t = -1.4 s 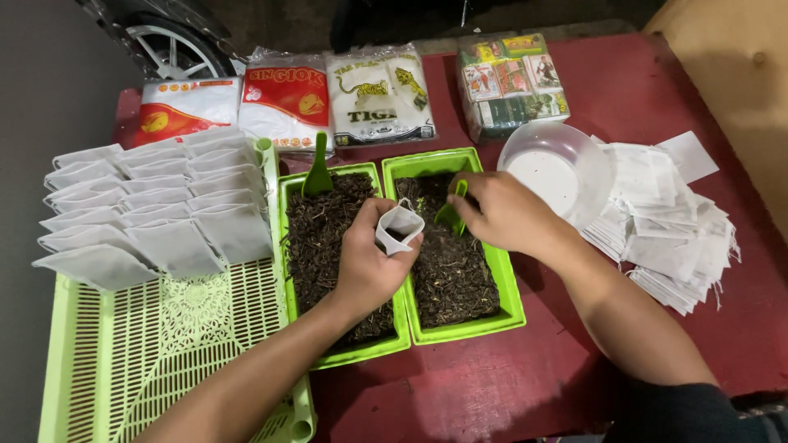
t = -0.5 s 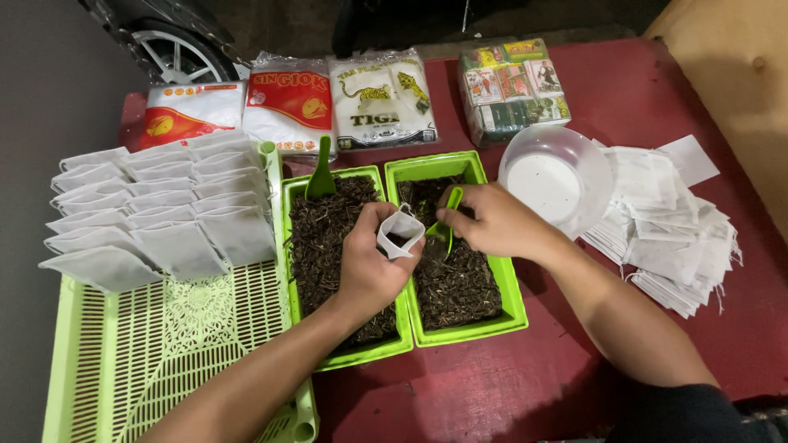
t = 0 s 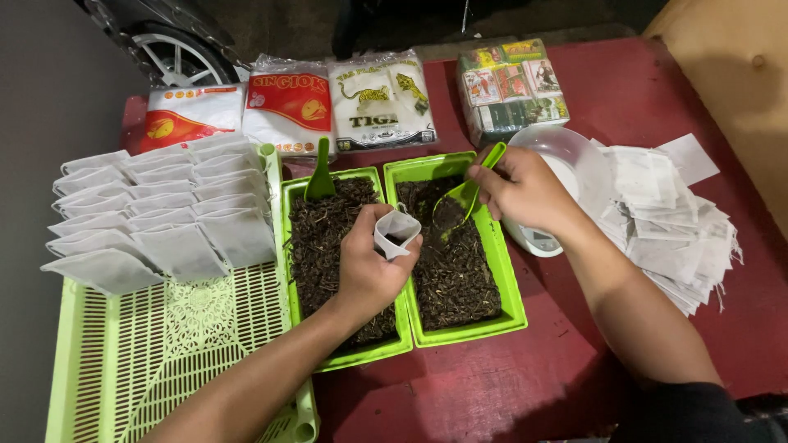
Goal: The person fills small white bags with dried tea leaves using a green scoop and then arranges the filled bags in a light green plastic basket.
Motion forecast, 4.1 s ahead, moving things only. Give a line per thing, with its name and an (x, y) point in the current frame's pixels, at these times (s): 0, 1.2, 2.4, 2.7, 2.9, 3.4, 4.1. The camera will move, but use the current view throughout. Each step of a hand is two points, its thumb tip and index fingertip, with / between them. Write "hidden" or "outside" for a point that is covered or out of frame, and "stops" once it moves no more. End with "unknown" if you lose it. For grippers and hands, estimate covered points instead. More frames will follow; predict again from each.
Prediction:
green plastic scoop: (465, 193) (479, 176) (461, 173) (453, 186) (446, 193) stops
small white drawstring tea bag: (396, 234) (389, 220) (403, 229) stops
left hand: (414, 239)/(397, 219) (411, 219)/(392, 202) (424, 233)/(398, 211) (424, 236)/(399, 213) (427, 239)/(406, 216) stops
right hand: (479, 172)/(475, 185) (495, 141)/(489, 150) (478, 147)/(472, 154) (468, 160)/(461, 172) (462, 168)/(455, 182) stops

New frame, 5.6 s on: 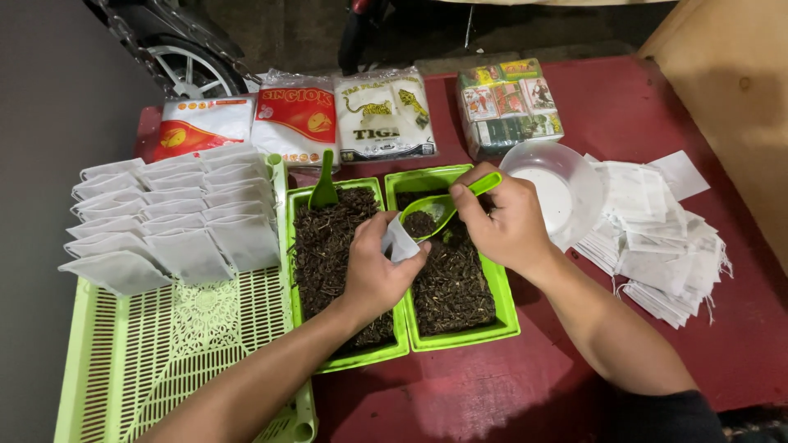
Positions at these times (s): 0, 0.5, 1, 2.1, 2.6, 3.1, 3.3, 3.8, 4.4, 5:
green plastic scoop: (442, 207) (440, 210) (441, 209) (461, 189) (448, 221) (459, 196) stops
small white drawstring tea bag: (400, 242) (400, 242) (401, 243) (404, 241) (405, 242) (406, 242) (401, 244) (403, 247) (424, 236) (430, 231)
left hand: (422, 249)/(401, 222) (422, 250)/(404, 223) (423, 250)/(403, 224) (423, 248)/(403, 223) (423, 252)/(405, 226) (425, 251)/(403, 226) (423, 253)/(403, 228) (420, 250)/(402, 226) (443, 266)/(418, 224) (440, 256)/(427, 230)
right hand: (458, 183)/(455, 196) (455, 187)/(452, 199) (458, 186)/(454, 198) (480, 165)/(471, 177) (460, 200)/(460, 183) (435, 213)/(425, 202) (412, 252)/(405, 237) (419, 247)/(414, 253) (450, 225)/(435, 221) (452, 219)/(444, 211)

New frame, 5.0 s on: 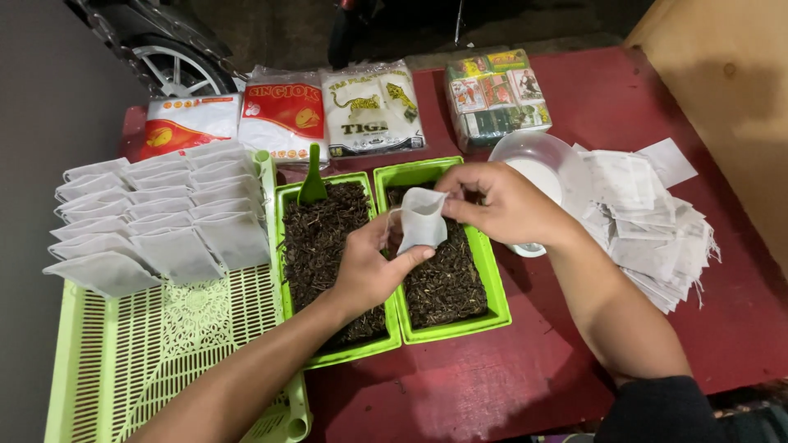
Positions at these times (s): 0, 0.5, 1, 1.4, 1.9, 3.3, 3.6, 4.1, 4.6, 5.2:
small white drawstring tea bag: (421, 220) (421, 209) (420, 212) (448, 210) (496, 208) (533, 195) (537, 192) (547, 201) (555, 202) (569, 174)
left hand: (432, 245)/(419, 220) (422, 238)/(418, 216) (435, 237)/(427, 226) (463, 218)/(445, 217) (512, 239)/(494, 211) (519, 185)/(524, 217) (513, 179)/(526, 212) (530, 183)/(534, 215) (536, 185)/(537, 217) (575, 177)/(567, 180)
right hand: (443, 208)/(435, 200) (438, 214)/(424, 182) (439, 211)/(434, 207) (464, 212)/(472, 207) (502, 227)/(504, 202) (568, 197)/(567, 192) (584, 241)/(582, 244) (563, 262)/(556, 258) (568, 267)/(551, 258) (579, 168)/(582, 160)

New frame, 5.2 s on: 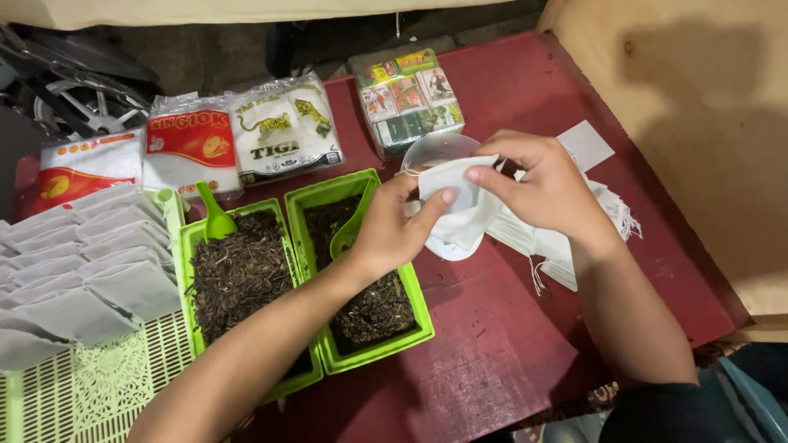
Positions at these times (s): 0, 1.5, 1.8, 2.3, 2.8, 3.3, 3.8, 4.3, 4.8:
small white drawstring tea bag: (453, 186) (451, 167) (439, 164) (439, 164) (439, 164) (440, 164) (436, 174) (438, 168) (453, 157)
left hand: (459, 188)/(457, 191) (437, 167)/(428, 169) (428, 179)/(383, 116) (428, 187)/(388, 123) (439, 195)/(414, 134) (427, 181)/(421, 139) (416, 174)/(411, 141) (430, 177)/(417, 131) (444, 162)/(438, 142)
right hand: (467, 176)/(467, 168) (462, 152)/(458, 143) (464, 149)/(472, 102) (471, 137)/(473, 110) (469, 138)/(470, 116) (461, 141)/(458, 131) (434, 153)/(431, 143) (442, 152)/(443, 146) (467, 152)/(462, 140)

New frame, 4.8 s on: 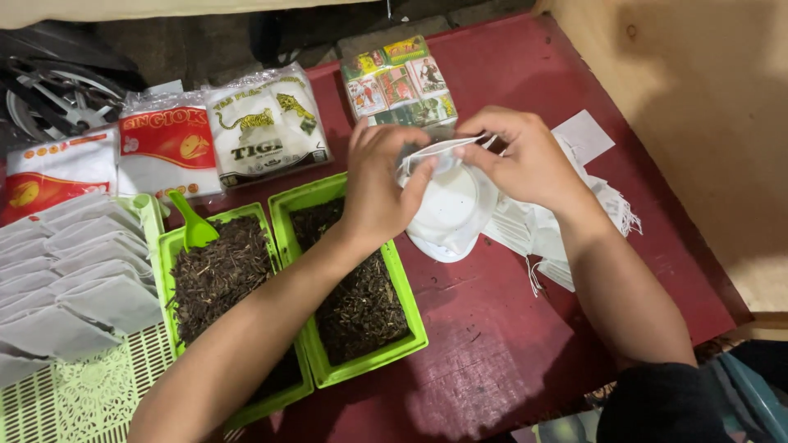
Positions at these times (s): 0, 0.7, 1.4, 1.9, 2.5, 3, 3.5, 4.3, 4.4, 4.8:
small white drawstring tea bag: (443, 158) (441, 155) (435, 162) (431, 147) (434, 151) (428, 149) (429, 160) (274, 283) (265, 278) (259, 266)
left hand: (433, 162)/(427, 142) (424, 161)/(418, 155) (421, 171)/(411, 163) (416, 164)/(386, 112) (415, 173)/(400, 148) (420, 181)/(421, 166) (406, 181)/(385, 123) (290, 323)/(277, 314) (278, 311)/(274, 293) (275, 297)/(269, 284)
right hand: (458, 152)/(452, 139) (459, 141)/(453, 127) (452, 145)/(450, 133) (464, 147)/(466, 83) (451, 136)/(446, 129) (439, 133)/(436, 116) (442, 144)/(444, 137) (284, 282)/(273, 255) (285, 260)/(273, 254) (273, 259)/(287, 256)

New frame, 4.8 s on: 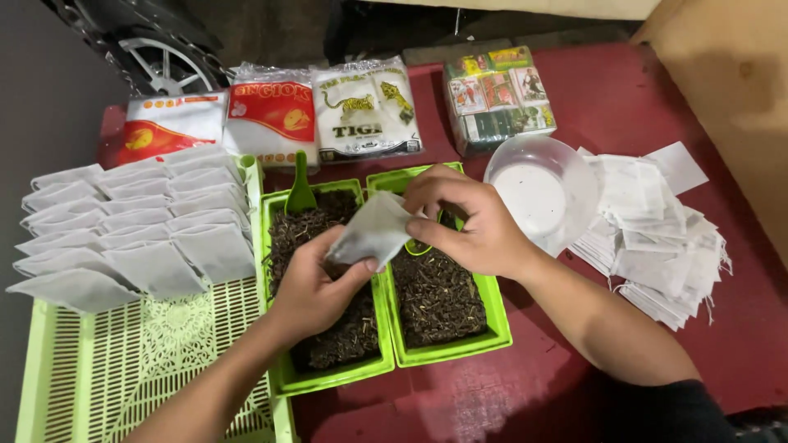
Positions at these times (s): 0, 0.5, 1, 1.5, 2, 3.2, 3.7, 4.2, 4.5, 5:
small white drawstring tea bag: (373, 233) (380, 240) (387, 245) (388, 247) (387, 249) (385, 246) (386, 248) (390, 262) (386, 261) (397, 258)
left hand: (377, 266)/(371, 253) (377, 266)/(377, 255) (368, 257)/(375, 239) (371, 255)/(382, 238) (367, 248)/(380, 236) (366, 254)/(377, 237) (368, 257)/(379, 242) (376, 270)/(371, 260) (376, 267)/(371, 260) (377, 273)/(380, 267)
right hand: (404, 223)/(417, 223) (392, 265)/(383, 258) (403, 257)/(386, 252) (417, 243)/(393, 247) (415, 247)/(391, 251) (430, 227)/(440, 254) (421, 228)/(423, 258) (423, 237)/(429, 265) (420, 247)/(432, 266) (414, 235)/(396, 220)

